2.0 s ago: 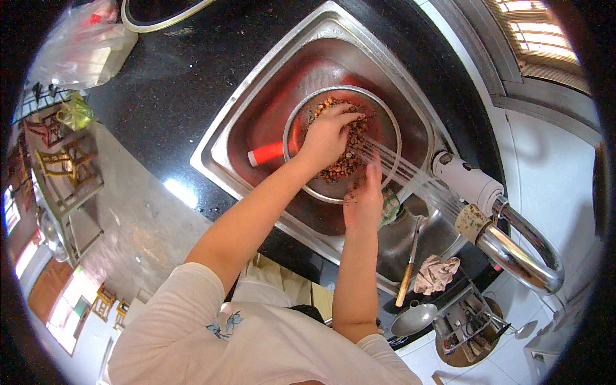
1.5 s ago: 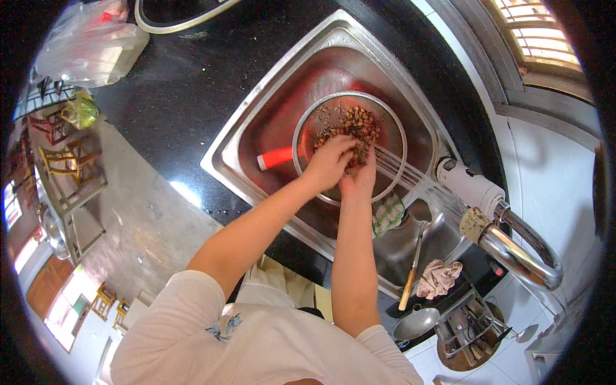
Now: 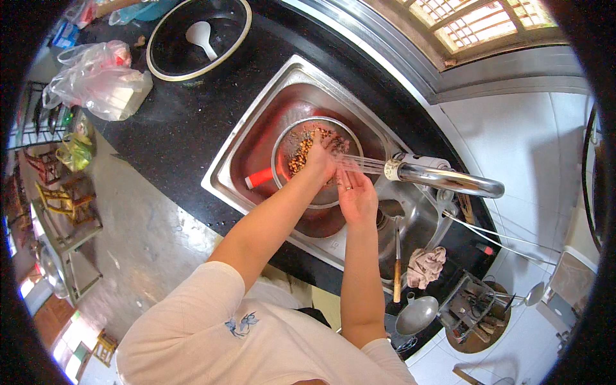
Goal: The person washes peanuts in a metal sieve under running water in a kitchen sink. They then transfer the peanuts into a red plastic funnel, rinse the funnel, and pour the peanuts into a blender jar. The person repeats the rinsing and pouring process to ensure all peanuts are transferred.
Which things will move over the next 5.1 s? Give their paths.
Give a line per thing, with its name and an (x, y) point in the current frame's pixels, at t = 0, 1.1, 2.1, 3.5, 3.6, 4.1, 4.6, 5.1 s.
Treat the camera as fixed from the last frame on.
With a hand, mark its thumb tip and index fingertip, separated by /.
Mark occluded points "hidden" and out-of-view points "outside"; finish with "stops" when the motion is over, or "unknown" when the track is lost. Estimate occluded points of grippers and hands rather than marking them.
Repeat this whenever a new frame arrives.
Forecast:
red plastic scoop with handle: (269, 174) (269, 174) (269, 174) (269, 174) (269, 174) (269, 174) (269, 174) (289, 169)
left hand: (317, 130)/(337, 135) (331, 142)/(339, 141) (303, 131)/(335, 140) (313, 156)/(316, 152) (309, 150)/(313, 146) (320, 159)/(325, 151) (296, 155)/(304, 136) (271, 155)/(264, 147)
right hand: (361, 172)/(351, 161) (352, 172)/(348, 160) (319, 175)/(322, 157) (354, 147)/(344, 132) (351, 151)/(339, 137) (338, 162)/(334, 156) (423, 194)/(420, 185) (399, 211)/(394, 199)

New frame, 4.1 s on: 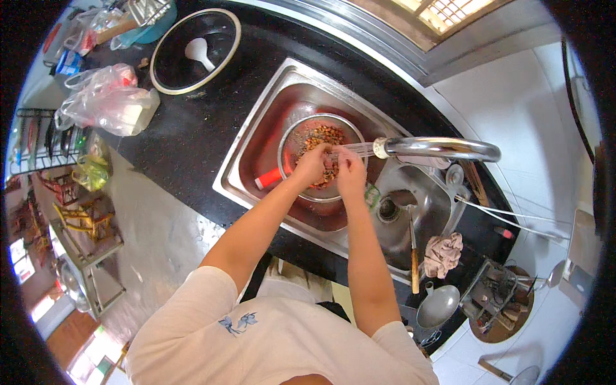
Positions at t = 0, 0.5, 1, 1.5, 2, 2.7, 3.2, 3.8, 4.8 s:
round metal sieve: (321, 157) (325, 157) (316, 157) (296, 145) (255, 127) (229, 138) (261, 188) (269, 170) (298, 154)
pile of peanuts: (321, 149) (321, 149) (311, 156) (292, 148) (254, 132) (219, 149) (248, 206) (249, 191) (281, 166)
red plastic scoop with handle: (275, 175) (275, 175) (294, 168) (311, 161) (325, 156) (332, 218) (350, 218) (359, 224) (340, 230)
left hand: (325, 156)/(330, 147) (302, 153)/(308, 134) (278, 156)/(271, 149) (248, 155)/(243, 140) (208, 147)/(203, 133) (186, 166)/(182, 155) (220, 207)/(213, 194) (251, 213)/(239, 185) (282, 189)/(269, 160)
right hand: (341, 155)/(337, 150) (431, 180)/(427, 172) (407, 198)/(401, 188) (300, 172)/(296, 164) (287, 164)/(285, 164) (302, 242)/(307, 242) (310, 218)/(321, 215) (332, 221)/(336, 218) (338, 248)/(346, 242)

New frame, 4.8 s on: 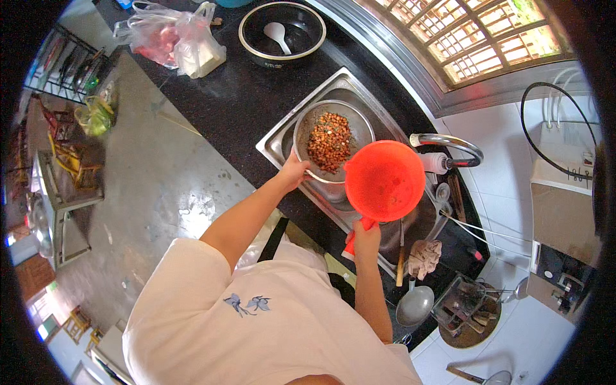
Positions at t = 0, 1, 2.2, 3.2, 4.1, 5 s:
round metal sieve: (333, 141) (328, 162) (336, 144) (334, 151) (335, 151) (319, 102)
pile of peanuts: (329, 141) (325, 166) (332, 143) (330, 151) (332, 150) (313, 104)
red plastic scoop with handle: (385, 182) (373, 158) (384, 174) (381, 171) (379, 170) (380, 121)
left hand: (311, 166)/(303, 141) (312, 178)/(311, 151) (309, 160)/(306, 137) (312, 164)/(309, 142) (310, 166)/(309, 141) (287, 110)/(287, 93)
right hand: (355, 221)/(361, 218) (339, 188)/(344, 186) (347, 203)/(355, 202) (346, 205)/(356, 204) (345, 207)/(361, 207) (345, 174)/(350, 173)

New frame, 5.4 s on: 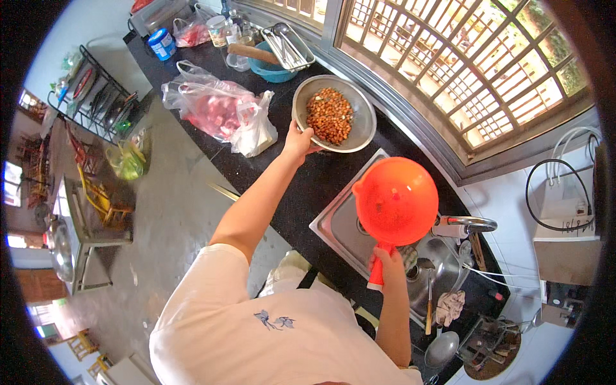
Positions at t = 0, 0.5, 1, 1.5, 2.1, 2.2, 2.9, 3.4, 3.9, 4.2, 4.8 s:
red plastic scoop with handle: (396, 202) (386, 207) (399, 222) (399, 220) (400, 231) (402, 236) (393, 219) (390, 222) (396, 207) (384, 212) (396, 221)
left hand: (312, 131)/(304, 119) (306, 130)/(288, 131) (377, 228)/(377, 227) (381, 235)/(380, 226) (382, 246)/(375, 224) (382, 245)/(376, 219) (374, 230)/(373, 222) (376, 231)/(383, 207) (385, 214)/(402, 208) (362, 211)/(391, 203) (371, 225)/(404, 214)
right hand: (376, 248)/(377, 247) (365, 249)/(367, 248) (374, 256)/(370, 257) (440, 245)/(454, 239) (404, 236)/(408, 227) (384, 230)/(386, 220) (401, 209)/(396, 207) (420, 221)/(418, 221) (453, 242)/(447, 234) (440, 238)/(447, 236) (421, 300)/(426, 300)

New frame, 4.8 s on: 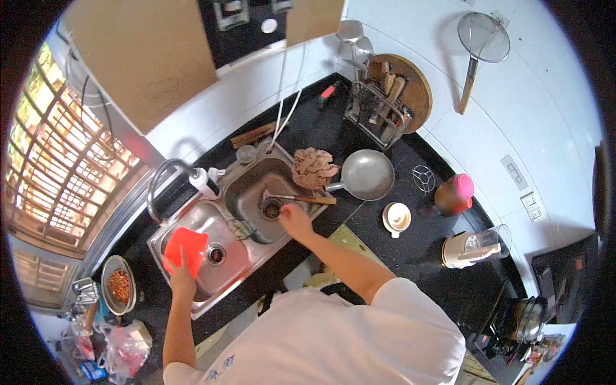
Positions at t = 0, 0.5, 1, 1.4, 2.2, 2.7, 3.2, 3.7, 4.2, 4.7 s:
red plastic scoop with handle: (185, 252) (228, 207) (263, 171) (288, 140) (313, 67) (316, 53) (316, 54) (310, 62) (310, 67) (311, 69)
gray metal scoop with short handle: (368, 174) (359, 173) (424, 178) (419, 171) (424, 144) stops
left hand: (188, 276)/(177, 247) (220, 238)/(213, 197) (249, 196)/(243, 161) (282, 166)/(263, 155) (307, 79)/(296, 74) (300, 62)/(292, 59) (302, 63)/(295, 60) (300, 70)/(290, 65) (300, 76)/(292, 74) (302, 77)/(296, 75)
right hand: (280, 217)/(285, 208) (351, 196)/(343, 199) (415, 199)/(406, 198) (414, 190)/(408, 187) (377, 17)/(375, 16) outside outside (330, 71)/(334, 59) (329, 80)/(330, 68) (329, 83)/(331, 71)

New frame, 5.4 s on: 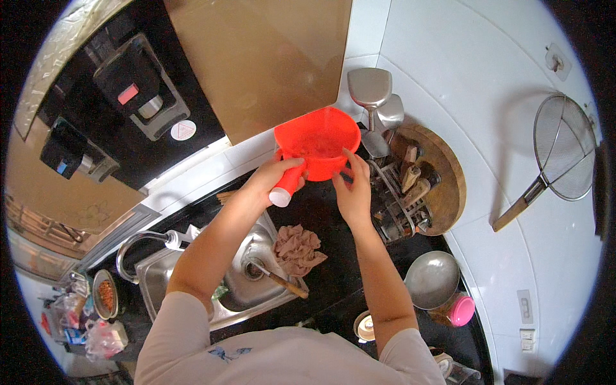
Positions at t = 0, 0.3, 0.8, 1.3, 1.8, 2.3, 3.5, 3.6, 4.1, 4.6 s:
left hand: (301, 158)/(297, 149) (303, 159)/(299, 149) (304, 160)/(299, 148) (307, 160)/(302, 150) (309, 157)/(308, 154) (312, 156)/(309, 152) (315, 158)/(313, 157) (315, 158)/(313, 157) (316, 158)/(312, 154) (316, 158)/(311, 152)
right hand: (336, 175)/(345, 151) (339, 175)/(346, 150) (342, 176)/(348, 151) (342, 176)/(350, 152) (345, 175)/(352, 148) stops

